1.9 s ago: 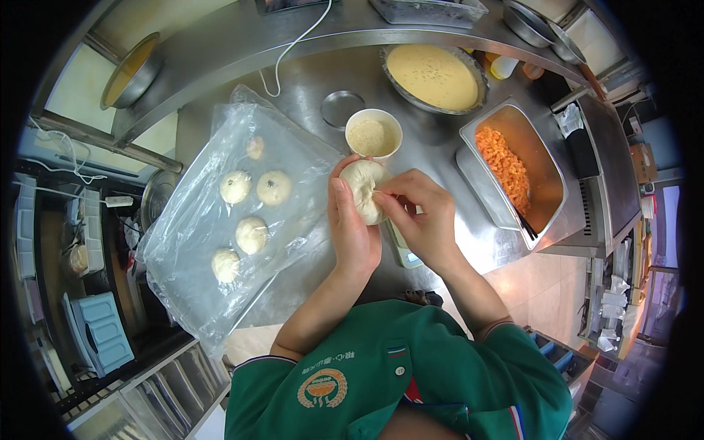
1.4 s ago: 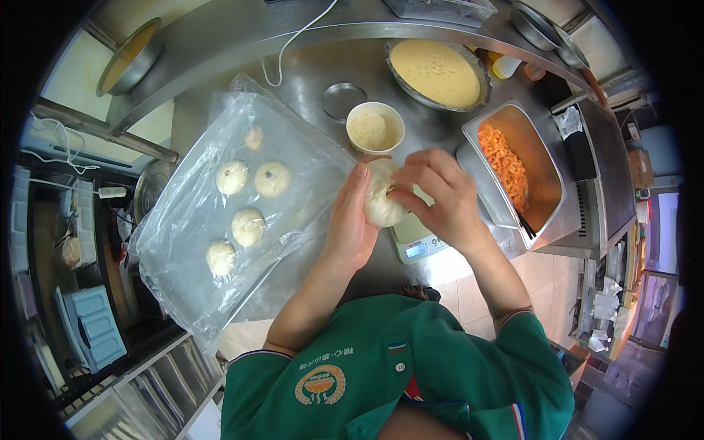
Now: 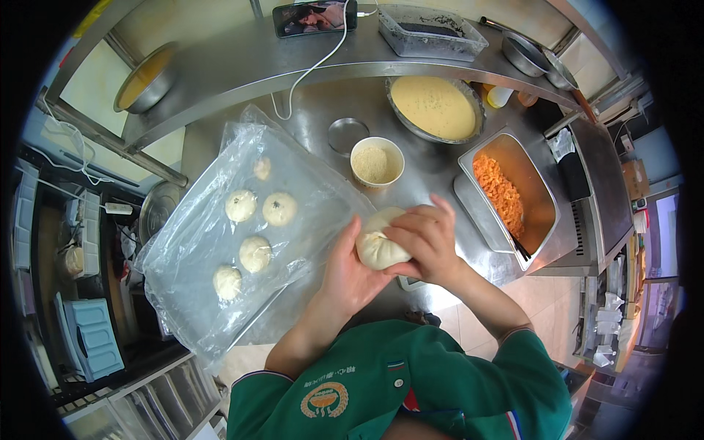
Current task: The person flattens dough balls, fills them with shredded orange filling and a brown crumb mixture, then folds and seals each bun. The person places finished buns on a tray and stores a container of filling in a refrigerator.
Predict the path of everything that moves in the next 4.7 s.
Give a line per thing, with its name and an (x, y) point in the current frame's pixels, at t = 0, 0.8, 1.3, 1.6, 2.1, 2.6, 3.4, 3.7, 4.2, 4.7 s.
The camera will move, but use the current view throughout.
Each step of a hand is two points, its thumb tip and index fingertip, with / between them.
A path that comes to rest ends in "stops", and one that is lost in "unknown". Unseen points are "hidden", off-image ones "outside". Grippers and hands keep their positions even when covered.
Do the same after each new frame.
filled dough bun: (383, 239) (352, 251) (346, 214) (362, 202) (351, 254) (236, 319) (228, 279) stops
clear plastic sheet: (249, 231) (249, 231) (249, 231) (249, 231) (249, 231) (217, 255) (239, 248) (240, 238) (243, 239) (259, 232)
left hand: (353, 218)/(398, 216) (325, 225)/(357, 223) (315, 191)/(341, 187) (333, 180)/(361, 175) (306, 286)/(308, 253) (137, 316)/(130, 308) (234, 339)/(225, 325) (233, 312)/(199, 285) (223, 311)/(212, 300) (233, 306)/(222, 296)
right hand: (383, 269)/(391, 231) (354, 271)/(345, 232) (376, 201)/(380, 175) (365, 227)/(363, 188) (343, 264)/(329, 247) (220, 324)/(217, 317) (284, 250)/(286, 200) (304, 243)/(296, 190) (327, 316)/(323, 305) (543, 238)/(551, 236)

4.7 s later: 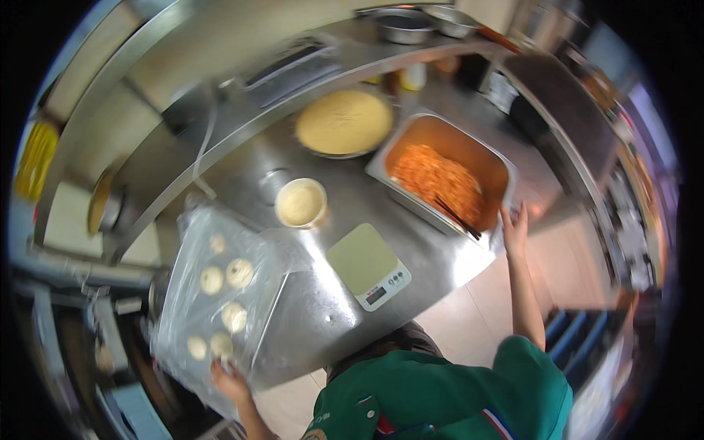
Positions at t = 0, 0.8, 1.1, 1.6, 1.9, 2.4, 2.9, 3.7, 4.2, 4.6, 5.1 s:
steel pan of orange filling: (442, 179) (493, 270) (497, 309) (487, 305) (484, 273) (481, 268) (481, 268) (486, 255) (509, 250) (570, 228) (562, 255)
pair of dark chopsticks: (458, 217) (502, 317) (502, 357) (459, 328) (470, 297) (468, 297) (467, 323) hidden hidden hidden hidden
steel pan lid: hidden hidden (572, 204) (572, 204) (572, 204) (570, 243) (543, 323) (487, 257) (515, 253) (595, 198) (589, 247)
lidded steel pan: hidden hidden (555, 209) (555, 209) (555, 209) (555, 209) (555, 209) (555, 209) (555, 209) (543, 233) (532, 252)
left hand: (233, 364)/(221, 358) (449, 240)/(448, 236) (456, 273)/(461, 268) (477, 258)/(478, 260) (463, 237)/(464, 238) (469, 245)/(486, 230) (461, 318)/(466, 324) (481, 226)/(492, 222) (515, 227)/(520, 226) (589, 195)/(586, 194) (570, 205)/(564, 212)
right hand: (507, 205)/(517, 199) (526, 304)/(527, 298) (516, 350)/(516, 348) (493, 368)/(483, 363) (553, 336)/(554, 348) (577, 342)/(575, 346) (468, 436)/(476, 439) (450, 349)/(460, 359) (472, 359)/(464, 358) (575, 317)/(570, 317) (549, 313)/(553, 326)

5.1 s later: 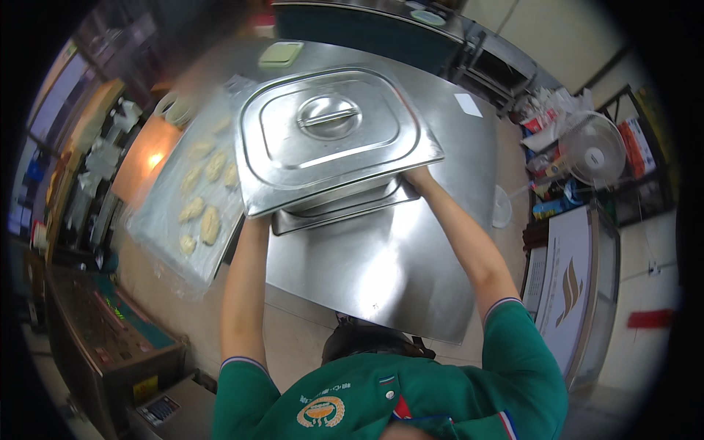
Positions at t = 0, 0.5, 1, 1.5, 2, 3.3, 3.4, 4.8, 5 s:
steel pan of orange filling: (336, 165) (423, 270) (548, 337) (598, 322) (606, 269) (592, 344) (591, 349) (572, 351) (579, 351)
steel pan lid: (332, 130) (407, 263) (543, 331) (597, 319) (618, 272) (578, 353) (576, 358) (560, 350) (569, 352)
lidded steel pan: (343, 209) hidden hidden hidden (599, 299) hidden hidden hidden hidden
left hand: (254, 160)/(263, 166) (298, 253)/(302, 254) (482, 307)/(474, 310) (576, 283)/(570, 287) (600, 250)/(594, 254) (606, 302)/(600, 306) (606, 306)/(600, 311) (608, 322)/(613, 317) (610, 303)/(610, 297)
right hand: (393, 153)/(400, 140) (466, 277)/(460, 273) (555, 364)/(553, 361) (588, 352)/(585, 352) (605, 324)/(601, 325) (555, 402)/(549, 402) (553, 405)/(547, 405) (557, 378)/(558, 374) (565, 374)/(563, 367)

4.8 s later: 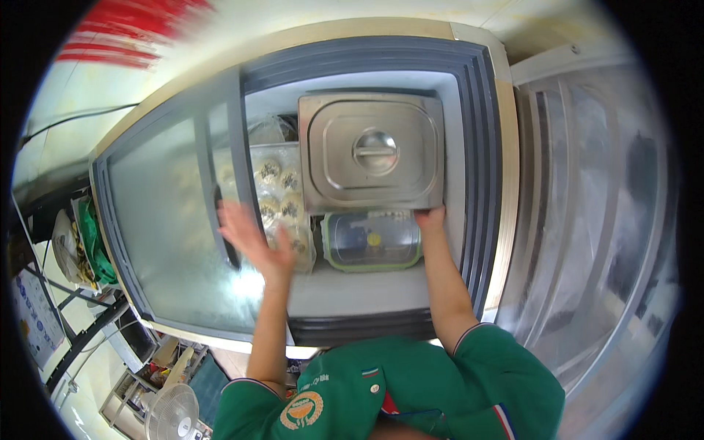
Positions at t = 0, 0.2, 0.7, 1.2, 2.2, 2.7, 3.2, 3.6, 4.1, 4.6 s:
steel pan of orange filling: (372, 154) (371, 148) (380, 140) (389, 132) hidden hidden hidden hidden hidden hidden
steel pan lid: (373, 151) (372, 143) (384, 137) (393, 128) hidden hidden hidden hidden hidden hidden
sliding glass freezer door: (181, 209) (181, 209) (199, 239) (194, 239) (347, 249) (407, 328) hidden hidden hidden hidden
left hand: (263, 220)/(235, 205) (215, 228)/(201, 219) (234, 233)/(218, 220) (232, 236)/(215, 222) (413, 205)/(384, 166) (418, 345)/(424, 334) (497, 420)/(508, 415) (524, 418)/(526, 416) (538, 407)/(541, 406) (555, 410)/(560, 409)
right hand: (441, 189)/(430, 179) (434, 189)/(416, 183) (336, 178)/(331, 177) (342, 174)/(338, 172) (440, 386)/(445, 376) (485, 439)/(506, 430) (488, 419)/(492, 407) (492, 412)/(491, 409) (523, 422)/(524, 425) (534, 411)/(531, 411)

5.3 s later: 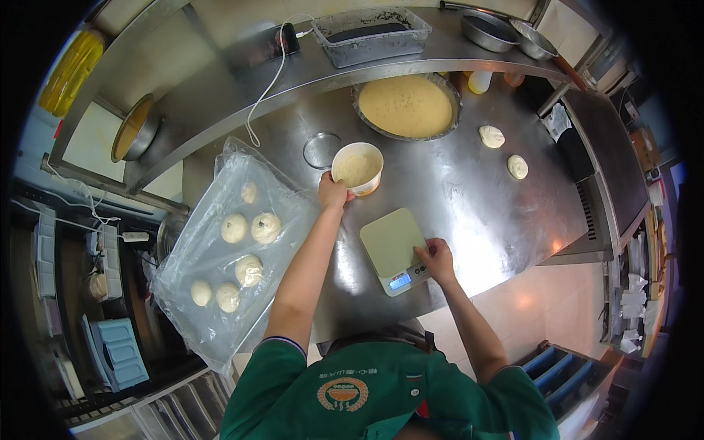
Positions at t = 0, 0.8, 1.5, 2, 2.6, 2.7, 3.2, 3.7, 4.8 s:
pale green kitchen scale: (397, 251) (427, 234) (523, 263) (554, 190) (522, 128) stops
paper cup of pale crumbs: (357, 168) (313, 182) stops
plastic container of brown crumbs: hidden hidden hidden hidden outside outside (437, 436) (440, 435) (447, 218)
clear blue-rimmed plastic lid: hidden hidden hidden hidden hidden outside outside outside (451, 218)
left hand: (341, 183)/(337, 174) (402, 258)/(400, 235) (478, 287)/(479, 266) (419, 324)/(416, 322) (415, 349)/(413, 347) (417, 361)/(414, 359) (400, 406)/(399, 401) (389, 396)/(388, 392) (397, 232)/(407, 236)
right hand: (418, 248)/(426, 247) (436, 261)/(457, 239) (535, 290)/(527, 284) (566, 218)/(564, 217) (442, 356)/(444, 352) (428, 384)/(427, 383) (425, 439)/(425, 433) outside (486, 189)/(476, 190)

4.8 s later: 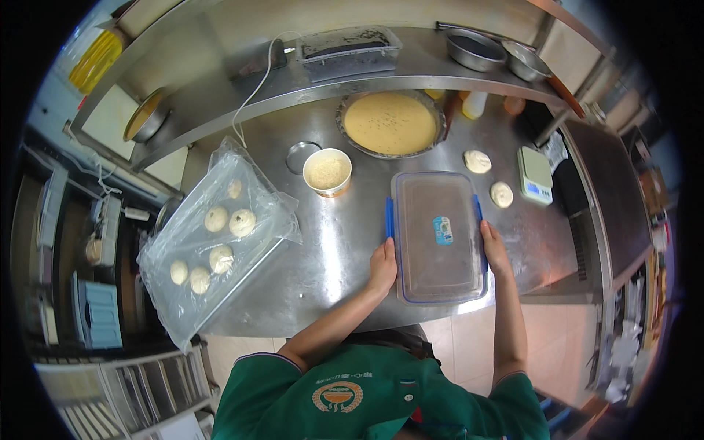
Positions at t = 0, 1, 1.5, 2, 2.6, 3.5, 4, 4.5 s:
plastic container of brown crumbs: (438, 239) (435, 227) (435, 221) (455, 212) stops
clear blue-rimmed plastic lid: (439, 235) (562, 52) hidden hidden hidden hidden hidden hidden
dough ball: (502, 195) (502, 195) (502, 195) (504, 197) (387, 256) (345, 295) (338, 285) (339, 287)
dough ball: (477, 162) (477, 162) (477, 162) (477, 162) (492, 168) (373, 223) (352, 227) (352, 227)
left hand: (388, 240)/(398, 248) (399, 247)/(390, 250) (408, 244)/(410, 259) (416, 269)/(415, 263) (382, 242)/(384, 234) (340, 290)/(342, 271) (360, 288)/(359, 259) (343, 309)/(335, 271)
right hand: (483, 222)/(475, 223) (599, 132)/(608, 121) (522, 84)/(524, 76) (501, 198)/(507, 189) (483, 159)/(489, 159) (377, 212)/(376, 199) (361, 302)/(368, 274) (334, 313)/(342, 270)

